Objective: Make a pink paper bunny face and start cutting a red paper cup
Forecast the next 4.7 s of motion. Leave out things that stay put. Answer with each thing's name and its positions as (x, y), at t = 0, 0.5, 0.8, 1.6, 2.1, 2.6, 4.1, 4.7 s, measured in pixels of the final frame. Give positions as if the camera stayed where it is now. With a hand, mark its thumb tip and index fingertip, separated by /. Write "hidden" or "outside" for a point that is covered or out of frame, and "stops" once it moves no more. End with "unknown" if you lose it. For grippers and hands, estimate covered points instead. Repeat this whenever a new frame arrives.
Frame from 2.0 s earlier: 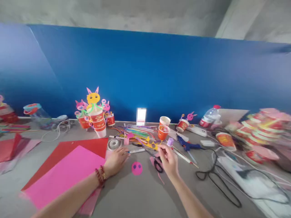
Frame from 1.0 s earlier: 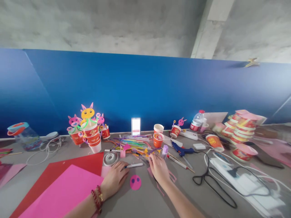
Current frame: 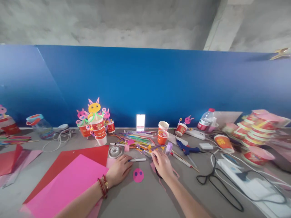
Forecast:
white pen with black grip: hidden hidden hidden (147, 168) (161, 159) (146, 164) (146, 167) (146, 167)
black pen cap: hidden hidden hidden (136, 170) (124, 167) hidden hidden hidden
left hand: (130, 168)/(134, 166) (130, 167)/(134, 165) (129, 167)/(133, 165) (136, 173)/(132, 174) (124, 169)/(122, 171) (130, 192)/(135, 181) stops
right hand: (154, 156)/(152, 157) (157, 153)/(155, 153) (156, 153)/(155, 153) (145, 165)/(143, 166) (157, 154)/(155, 155) (140, 169)/(140, 169) (140, 168)/(140, 172) (140, 168)/(140, 172)

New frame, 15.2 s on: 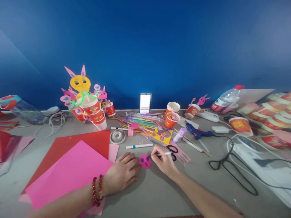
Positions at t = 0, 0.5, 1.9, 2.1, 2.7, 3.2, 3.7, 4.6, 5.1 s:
white pen with black grip: (161, 154) (161, 154) (162, 154) (161, 154) (162, 154) (163, 154) (167, 156) (163, 159) (162, 159)
left hand: (139, 179)/(143, 168) (138, 179)/(143, 167) (138, 179)/(143, 168) (138, 179)/(143, 168) (138, 179)/(143, 168) (138, 176)/(144, 167) (136, 174)/(142, 170) (145, 187)/(150, 173) (145, 188)/(150, 173)

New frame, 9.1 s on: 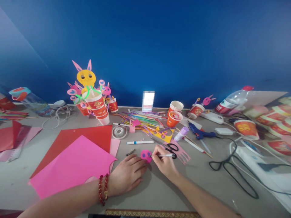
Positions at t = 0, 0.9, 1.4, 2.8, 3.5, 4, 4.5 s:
white pen with black grip: (162, 156) (165, 154) (173, 160) (170, 162) (158, 160) (150, 151) (150, 151)
black pen cap: (130, 153) (130, 153) hidden (150, 158) (155, 153) (152, 145) (152, 145)
left hand: (144, 181)/(149, 168) (144, 181)/(149, 169) (134, 156)/(135, 155) (147, 160)/(148, 160) (150, 155)/(151, 155) (126, 142)/(128, 140) (136, 150)/(135, 150)
right hand: (154, 153)/(157, 158) (156, 151)/(156, 154) (159, 151)/(156, 150) (161, 150)/(159, 160) (167, 152)/(162, 163) (166, 143)/(166, 151) (172, 142)/(170, 148)

